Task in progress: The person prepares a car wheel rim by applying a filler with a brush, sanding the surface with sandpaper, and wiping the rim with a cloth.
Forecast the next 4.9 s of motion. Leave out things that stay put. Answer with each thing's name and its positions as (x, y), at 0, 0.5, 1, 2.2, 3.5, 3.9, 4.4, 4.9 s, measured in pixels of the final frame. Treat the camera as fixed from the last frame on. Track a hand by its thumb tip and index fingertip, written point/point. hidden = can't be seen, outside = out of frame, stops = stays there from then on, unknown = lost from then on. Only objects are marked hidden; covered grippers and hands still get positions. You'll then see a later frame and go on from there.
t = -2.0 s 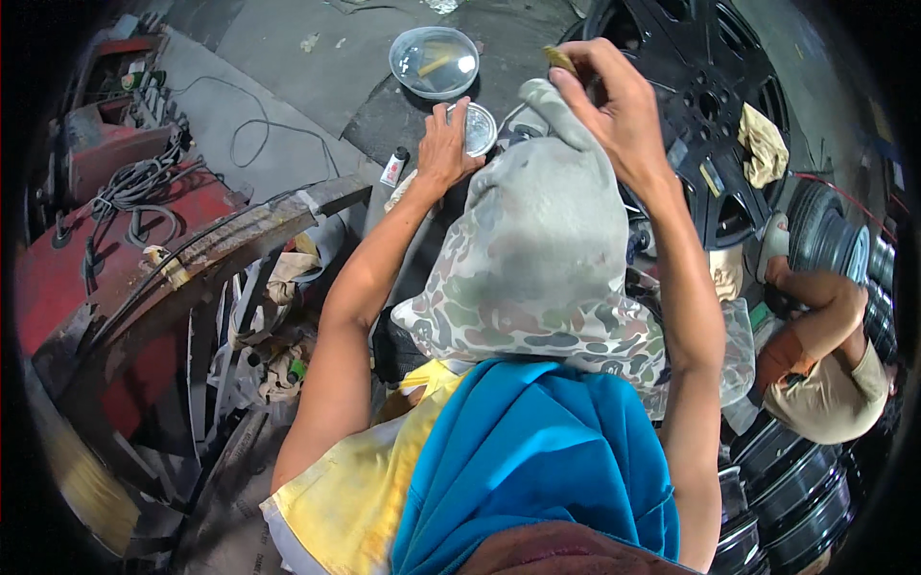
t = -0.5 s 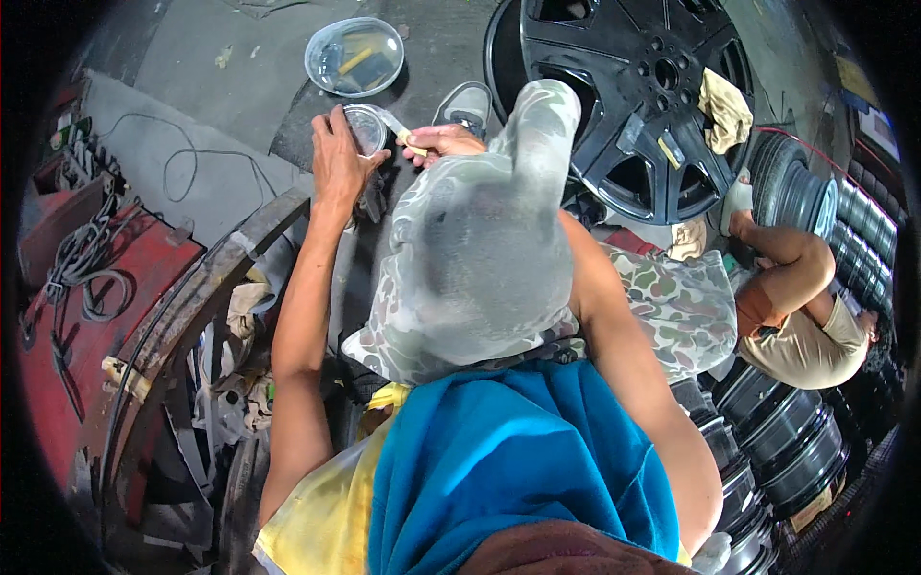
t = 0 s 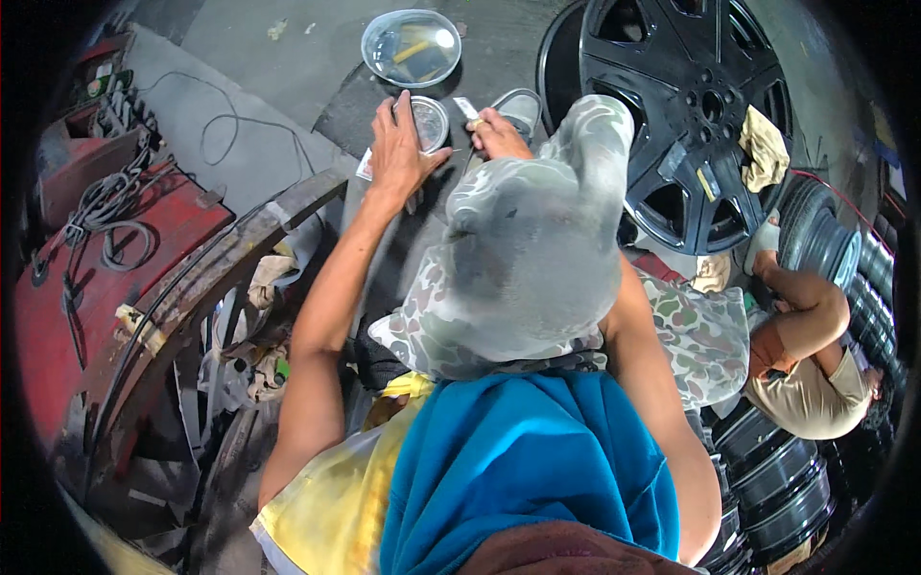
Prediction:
small putty knife: (472, 116) (458, 116) (457, 119) (471, 112) (454, 136) (457, 129) (530, 72) (692, 75)
round metal can lid: (423, 125) (423, 125) (417, 130) (399, 127) (392, 125) (397, 129) (421, 135) (421, 135)
left hand: (435, 157)/(410, 96) (442, 155)/(408, 102) (446, 149)/(404, 102) (417, 137)/(398, 103) (394, 131)/(397, 106) (410, 128)/(407, 98) (448, 170)/(403, 133) (291, 242)/(279, 238)
right hand: (463, 132)/(467, 133) (461, 115)/(467, 125) (456, 118)/(464, 127) (476, 119)/(470, 120) (452, 139)/(453, 134) (471, 133)/(469, 128) (542, 85)/(532, 74) (700, 99)/(690, 80)

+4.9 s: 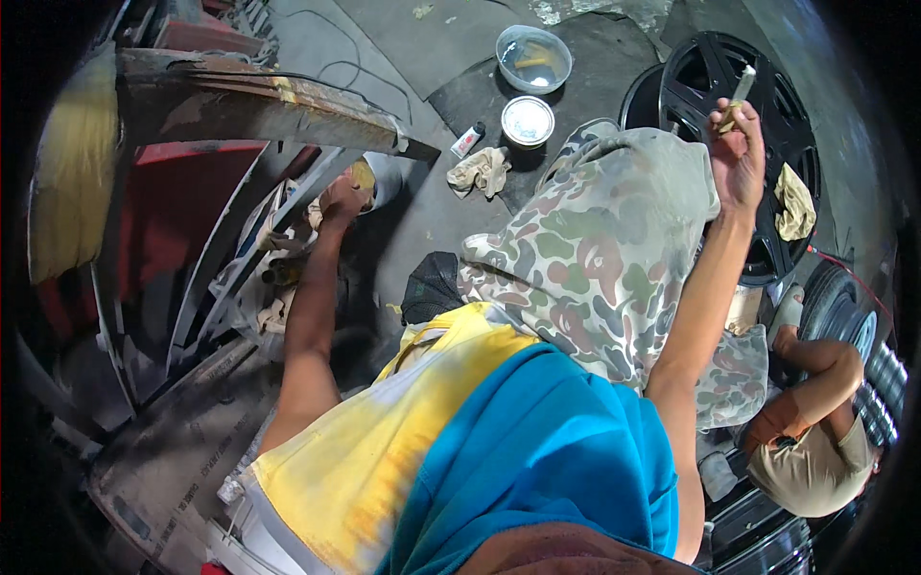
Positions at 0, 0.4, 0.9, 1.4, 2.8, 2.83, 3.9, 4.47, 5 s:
small putty knife: (737, 99) (831, 170) (845, 254) (847, 296) (839, 280) (840, 279) (833, 286) (836, 277) (831, 278)
yellow-brown sandpaper sheet: (360, 177) (359, 178) (359, 181) (780, 227) (857, 212) (858, 212) (854, 200) (856, 211) (857, 202)
left hand: (366, 188)/(354, 183) (356, 179)/(346, 176) (389, 210)/(381, 203) (751, 187)/(788, 197) (850, 241)/(841, 229) (850, 241)/(841, 230) (846, 231)/(841, 215) (847, 246)/(840, 228) (848, 236)/(844, 223)
right hand: (742, 115)/(736, 104) (839, 179)/(829, 153) (835, 249)/(826, 236) (813, 305)/(818, 260) (833, 294)/(844, 290) (833, 293)/(845, 289) (825, 295)/(836, 283) (828, 294)/(832, 279) (826, 295)/(827, 278)

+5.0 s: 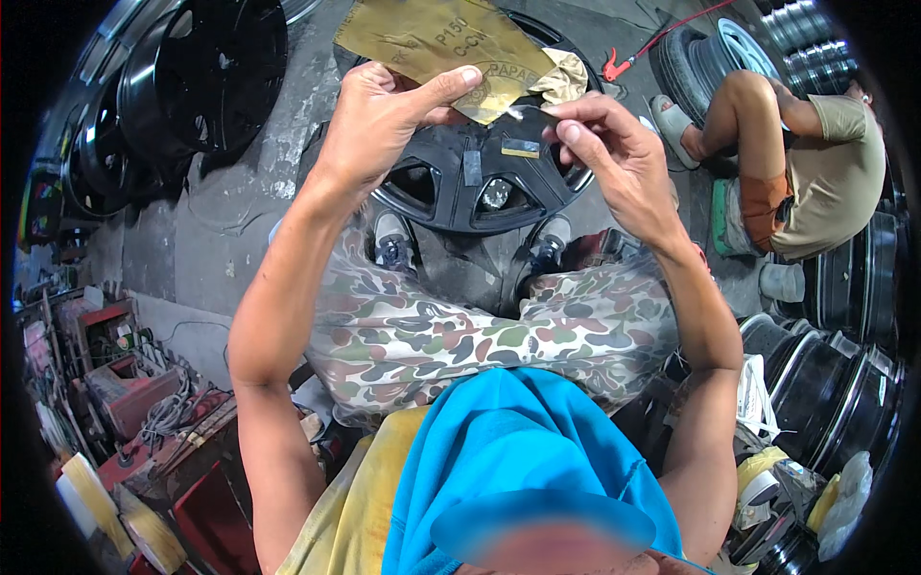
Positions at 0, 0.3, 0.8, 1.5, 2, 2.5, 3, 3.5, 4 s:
small putty knife: (544, 115) (547, 116) (554, 101) (549, 116) (549, 126) (549, 126) (547, 125) (553, 121) (565, 114)
right hand: (560, 134)/(545, 120) (551, 136)/(547, 109) (571, 126)/(559, 107) (558, 136)/(550, 113) (561, 140)/(549, 122) (559, 139)/(546, 122) (558, 136)/(545, 119) (570, 140)/(553, 122) (573, 139)/(571, 105)

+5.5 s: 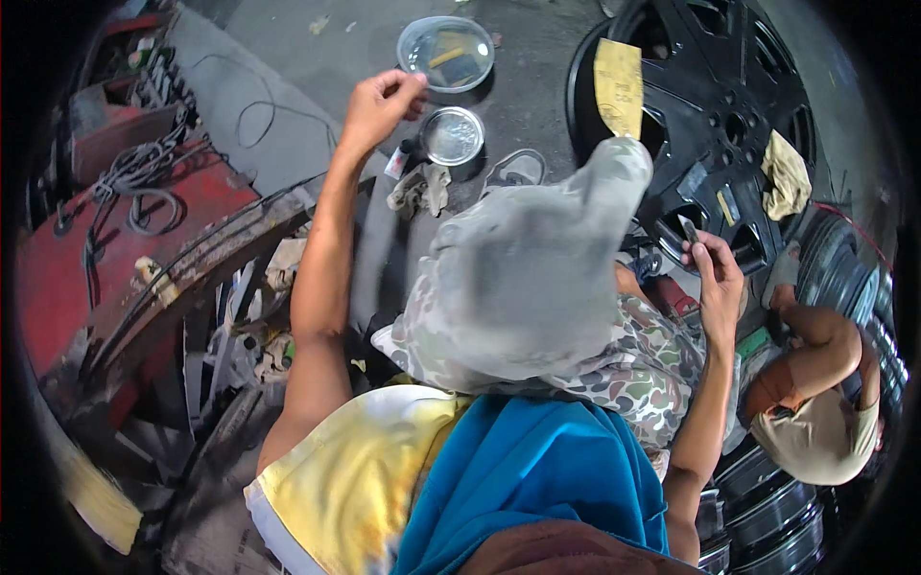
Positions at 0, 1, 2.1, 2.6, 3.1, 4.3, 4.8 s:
small putty knife: (691, 234) (792, 346) (813, 361) (808, 336) (802, 322) (819, 352) (845, 346)
small white hardener tube: (397, 162) (733, 275) (835, 369) (835, 374) (831, 370) (831, 379) (841, 377)
black tube cap: (406, 147) outside (810, 295) (782, 314) (774, 303) (798, 279) (819, 282)
left hand: (426, 82)/(427, 92) (544, 46)/outside (784, 315)/(786, 289) (790, 285)/(818, 295) (784, 272)/(817, 293) (789, 310)/(832, 320) (815, 304)/(851, 309)
right hand: (699, 247)/(692, 236) (774, 333)/(767, 342) (801, 343)/(832, 339) (796, 335)/(819, 337) (788, 326)/(813, 327) (800, 340)/(812, 315) (833, 331)/(806, 320)

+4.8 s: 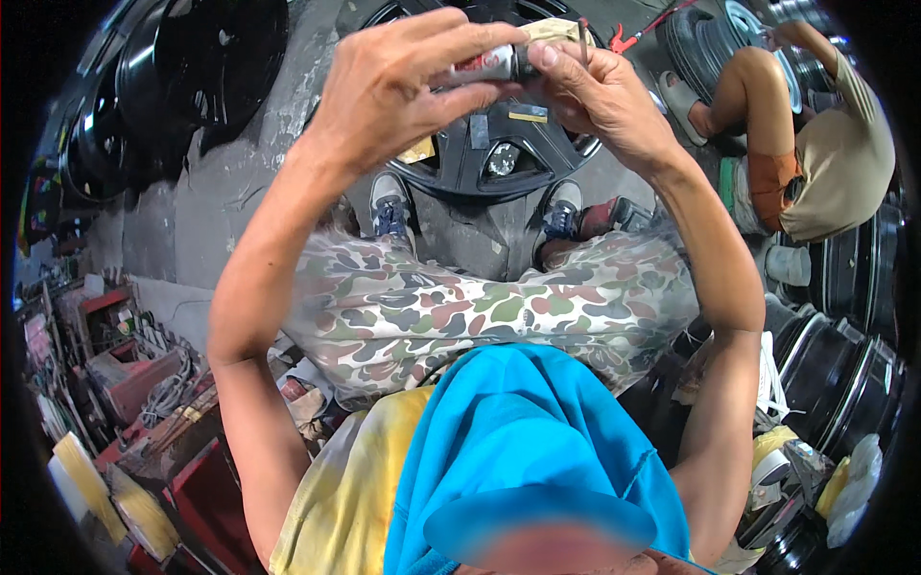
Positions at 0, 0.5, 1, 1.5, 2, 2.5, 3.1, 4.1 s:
small putty knife: (583, 42) (422, 78) (436, 34) (487, 29) (562, 30) (665, 50) (579, 78) (551, 92)
yellow-brown sandpaper sheet: (416, 149) (407, 126) (407, 89) (507, 94) (555, 114) (507, 47) (461, 5) (456, 7)
small white hardener tube: (481, 66) (263, 224) (336, 301) hidden hidden hidden hidden hidden
black tube cap: (525, 62) (268, 203) hidden hidden hidden hidden hidden hidden
left hand: (484, 82)/(507, 31) (270, 210)/(268, 206) (342, 289)/(326, 290) (251, 257)/(282, 241) (496, 91)/(491, 99) (518, 88)/(507, 84) (490, 46)/(485, 38) (500, 45)/(486, 31)
right hand: (526, 60)/(531, 94) (412, 102)/(419, 79) (434, 57)/(444, 58) (534, 32)/(532, 36) (593, 66)/(584, 67) (639, 40)/(623, 27) (592, 98)/(574, 69) (572, 103)/(556, 74)

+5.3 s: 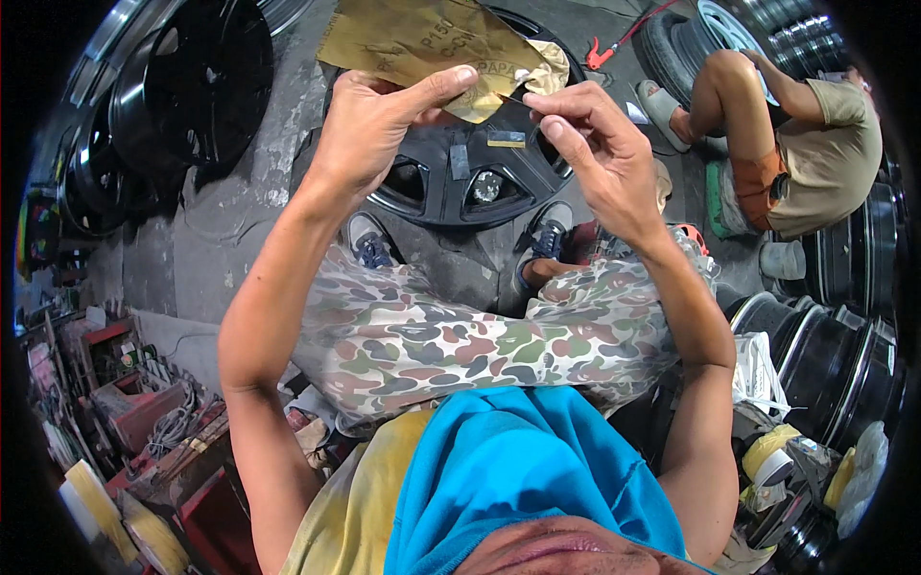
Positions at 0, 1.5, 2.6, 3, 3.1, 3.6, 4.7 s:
small putty knife: (530, 105) (534, 109) (520, 128) (521, 108) (529, 99) (524, 115) (535, 104)
right hand: (546, 128)/(532, 103) (543, 124)/(528, 107) (528, 143)/(518, 114) (541, 132)/(529, 111) (548, 124)/(535, 107) (539, 137)/(525, 116) (548, 125)/(533, 104)

